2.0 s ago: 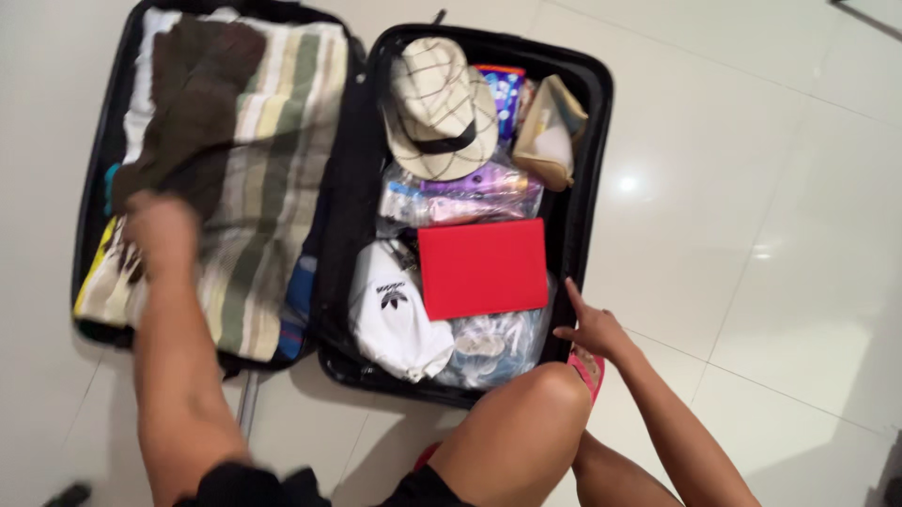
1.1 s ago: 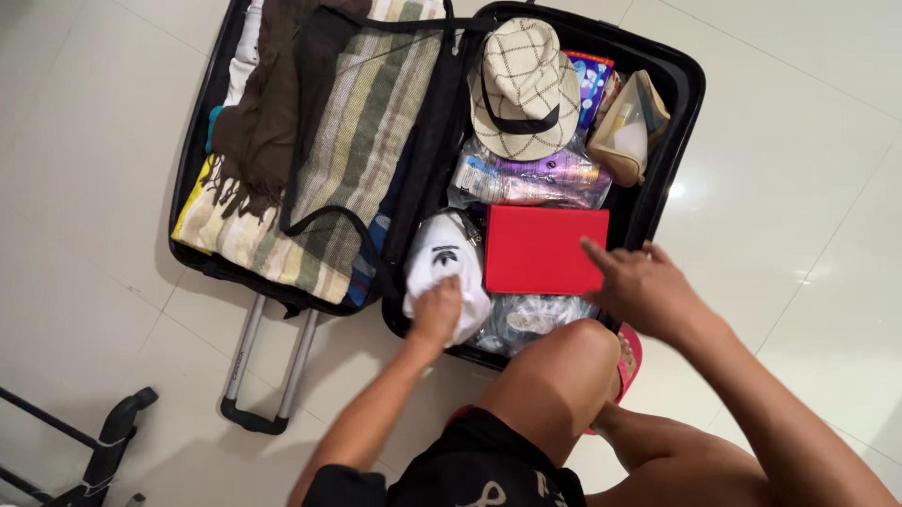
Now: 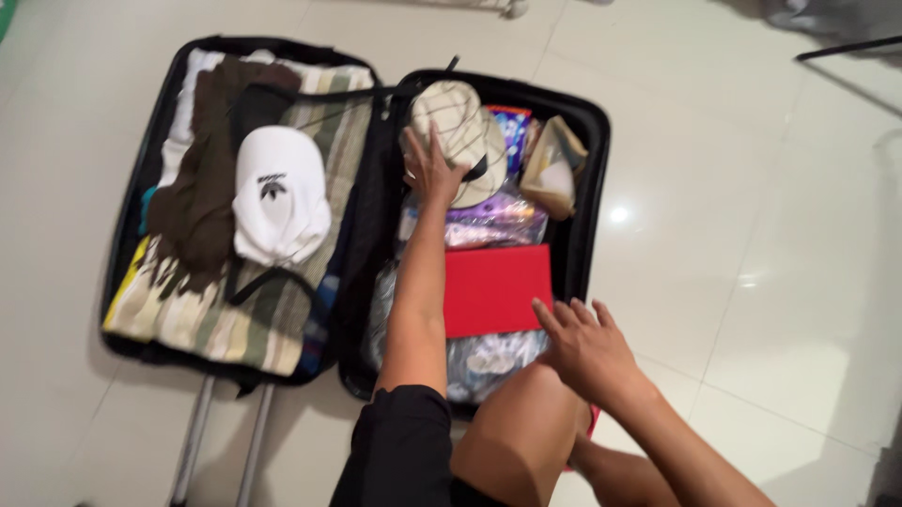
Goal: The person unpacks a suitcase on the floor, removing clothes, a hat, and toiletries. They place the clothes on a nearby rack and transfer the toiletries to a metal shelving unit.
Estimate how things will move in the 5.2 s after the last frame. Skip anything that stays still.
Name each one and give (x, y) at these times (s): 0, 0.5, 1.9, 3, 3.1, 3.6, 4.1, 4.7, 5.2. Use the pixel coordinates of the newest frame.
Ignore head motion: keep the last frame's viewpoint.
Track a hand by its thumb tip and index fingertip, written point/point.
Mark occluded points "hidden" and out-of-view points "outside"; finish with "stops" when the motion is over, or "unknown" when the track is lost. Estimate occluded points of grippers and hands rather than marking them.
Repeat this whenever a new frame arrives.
cream checked fedora hat: (457, 141) (459, 134) (285, 180) stops
purple sanitary pad pack: (510, 137) (510, 137) (510, 137) (510, 137) (505, 129) (502, 135) (557, 154) outside hidden
left hand: (459, 164)/(431, 150) (460, 165)/(433, 122) (431, 221)/(428, 225) (527, 160)/(475, 140) (529, 158)/(478, 134) (517, 147)/(469, 132) (528, 186)/(550, 172) (753, 96)/(707, 53) unknown
right hand: (541, 360)/(538, 297) (549, 349)/(544, 287) (545, 333)/(543, 280) (563, 325)/(560, 256) (566, 331)/(563, 259) (581, 335)/(580, 265) (554, 247)/(609, 178) (888, 227)/outside unknown

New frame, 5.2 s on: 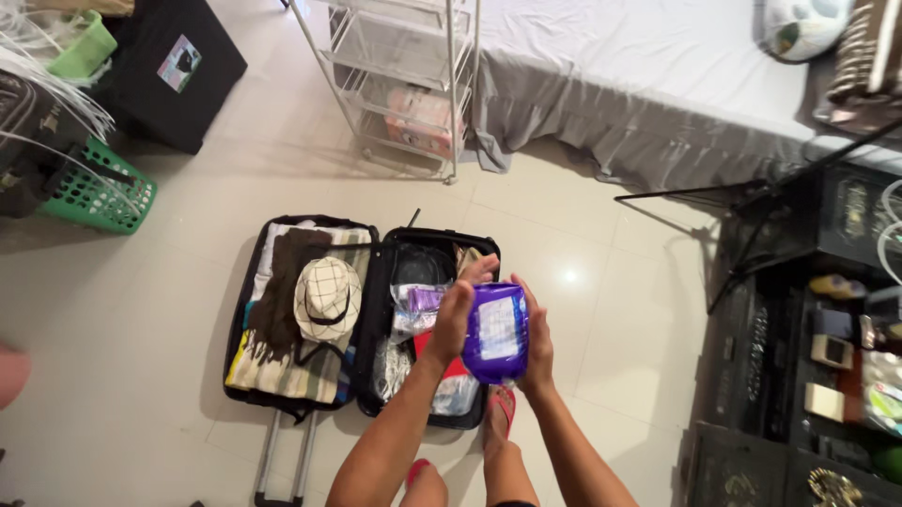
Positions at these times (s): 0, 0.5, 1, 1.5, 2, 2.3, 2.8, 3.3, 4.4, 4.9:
purple sanitary pad pack: (496, 332) (445, 338) (613, 233) (587, 155) (532, 94) (486, 111) (423, 135) (432, 103) (440, 117) (443, 116)
left hand: (463, 293)/(488, 268) (377, 298)/(414, 289) (563, 233)/(555, 200) (589, 163)/(529, 135) (540, 113)/(481, 92) (499, 119)/(450, 118) (430, 142)/(412, 146) (446, 112)/(419, 106) (428, 116)/(418, 109) (424, 115)/(421, 107)
right hand: (546, 312)/(514, 285) (498, 353)/(491, 320) (667, 219)/(623, 209) (597, 165)/(583, 137) (544, 99)/(533, 87) (513, 106)/(500, 100) (461, 115)/(460, 110) (450, 118)/(449, 114) stops

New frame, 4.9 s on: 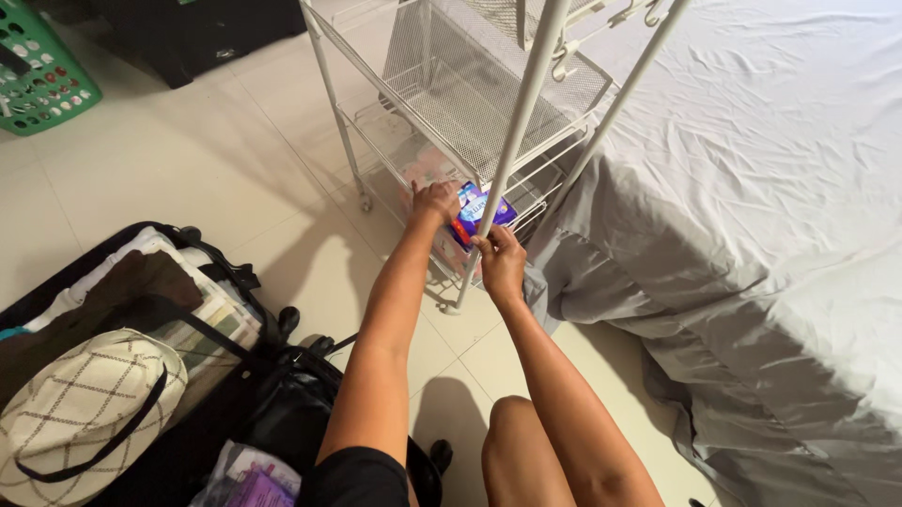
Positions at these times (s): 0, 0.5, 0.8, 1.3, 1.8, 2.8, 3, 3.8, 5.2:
purple sanitary pad pack: (482, 213) (493, 197) (505, 198) (503, 198) (531, 167) (525, 176) stops
clear zip bag of toiletries: (251, 479) (251, 479) (251, 479) (251, 479) (251, 479) (251, 479) (251, 479) outside outside
left hand: (454, 193)/(459, 179) (463, 169)/(455, 168) (493, 165)/(490, 164) (509, 169)/(508, 168) (525, 180)/(527, 179) (474, 197)/(453, 166) (383, 256)/(365, 234) outside outside
right hand: (475, 237)/(482, 229) (475, 237)/(483, 228) (474, 234)/(483, 228) (471, 234)/(481, 230) (472, 235)/(480, 227) (478, 233)/(481, 224) (496, 223)/(492, 228) (492, 223)/(491, 223) (482, 225)/(482, 221)

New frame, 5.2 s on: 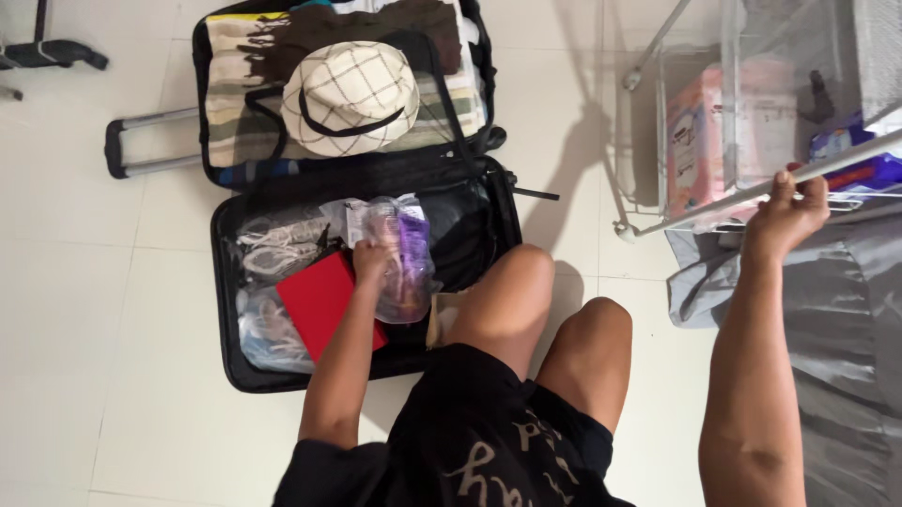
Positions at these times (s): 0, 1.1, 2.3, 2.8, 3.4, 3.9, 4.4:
clear zip bag of toiletries: (390, 256) (638, 215) (519, 169) (495, 163) (505, 164) (481, 147) (522, 167)
purple and pink tube: (410, 265) (618, 223) (531, 205) (524, 188) stops
left hand: (383, 232)/(379, 230) (547, 241)/(549, 227) (468, 147)/(466, 146) (426, 136)/(427, 139) (427, 119)/(427, 122) (564, 168)/(569, 148) (470, 133)/(480, 129)
right hand: (780, 172)/(784, 169) (676, 213)/(658, 200) (523, 165)/(528, 161) (554, 161)/(557, 154) (582, 174)/(584, 168) (586, 162)/(582, 162) (604, 148)/(602, 149)

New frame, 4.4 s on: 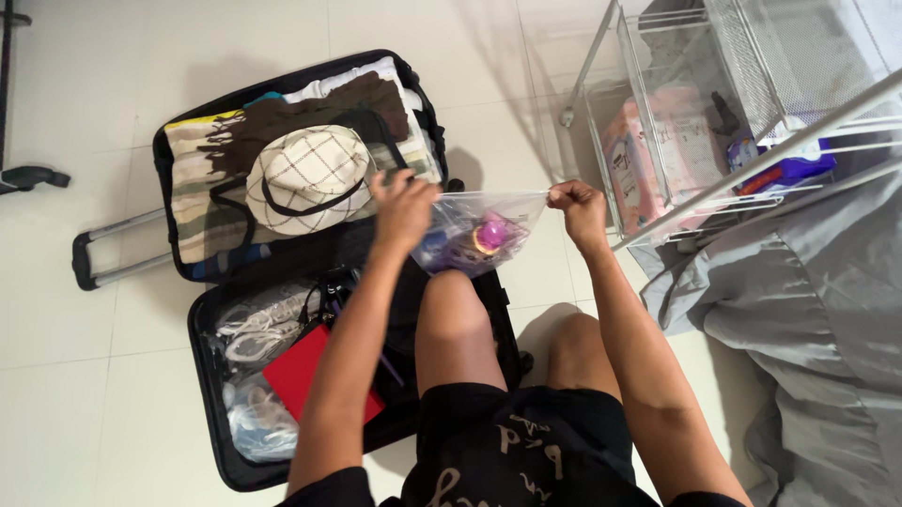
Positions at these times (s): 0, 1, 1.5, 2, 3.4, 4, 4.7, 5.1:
clear zip bag of toiletries: (476, 230) (485, 240) (540, 243) (630, 232) (585, 243) (591, 230) stops
purple and pink tube: (485, 237) (482, 243) (525, 239) (580, 207) (556, 246) (540, 182) (649, 175) (785, 14)
left hand: (429, 200)/(437, 195) (461, 214)/(451, 187) (514, 202)/(503, 205) (553, 186)/(546, 192) (567, 253)/(550, 234) (468, 199)/(465, 184) (616, 239)/(599, 165) (792, 114)/(755, 54)
right hand: (552, 192)/(550, 192) (537, 191)/(534, 191) (522, 256)/(537, 264) (600, 224)/(610, 206) (572, 248)/(573, 232) (593, 231)/(600, 206) (641, 186)/(667, 161) (796, 120)/(863, 85)

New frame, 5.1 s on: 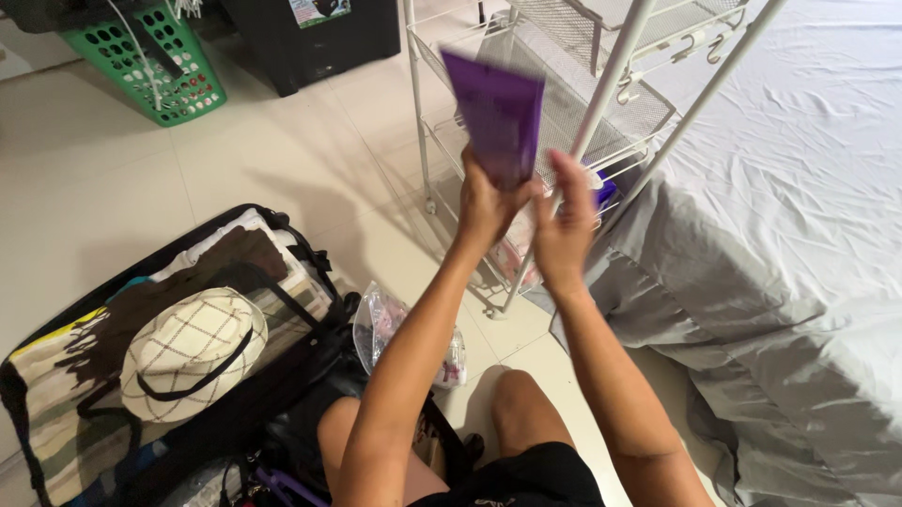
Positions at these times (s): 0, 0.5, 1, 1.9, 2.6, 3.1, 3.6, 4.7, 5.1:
purple and pink tube: (498, 120) (492, 96) (546, 86) (610, 132) (577, 150) (602, 71) (584, 157) (597, 149) (597, 149)
left hand: (535, 179)/(498, 145) (554, 135)/(508, 122) (559, 140)/(509, 94) (570, 132)/(571, 114) (550, 116)/(543, 118) (581, 97)/(586, 70) (591, 137)/(581, 145) (420, 377)/(423, 376) (428, 338)/(409, 324)
right hand: (531, 186)/(556, 154) (556, 171)/(564, 148) (555, 174)/(560, 154) (538, 180)/(557, 163) (537, 184)/(553, 170) (536, 184)/(552, 170) (536, 186)/(554, 174) (417, 346)/(416, 317) (438, 349)/(422, 349)

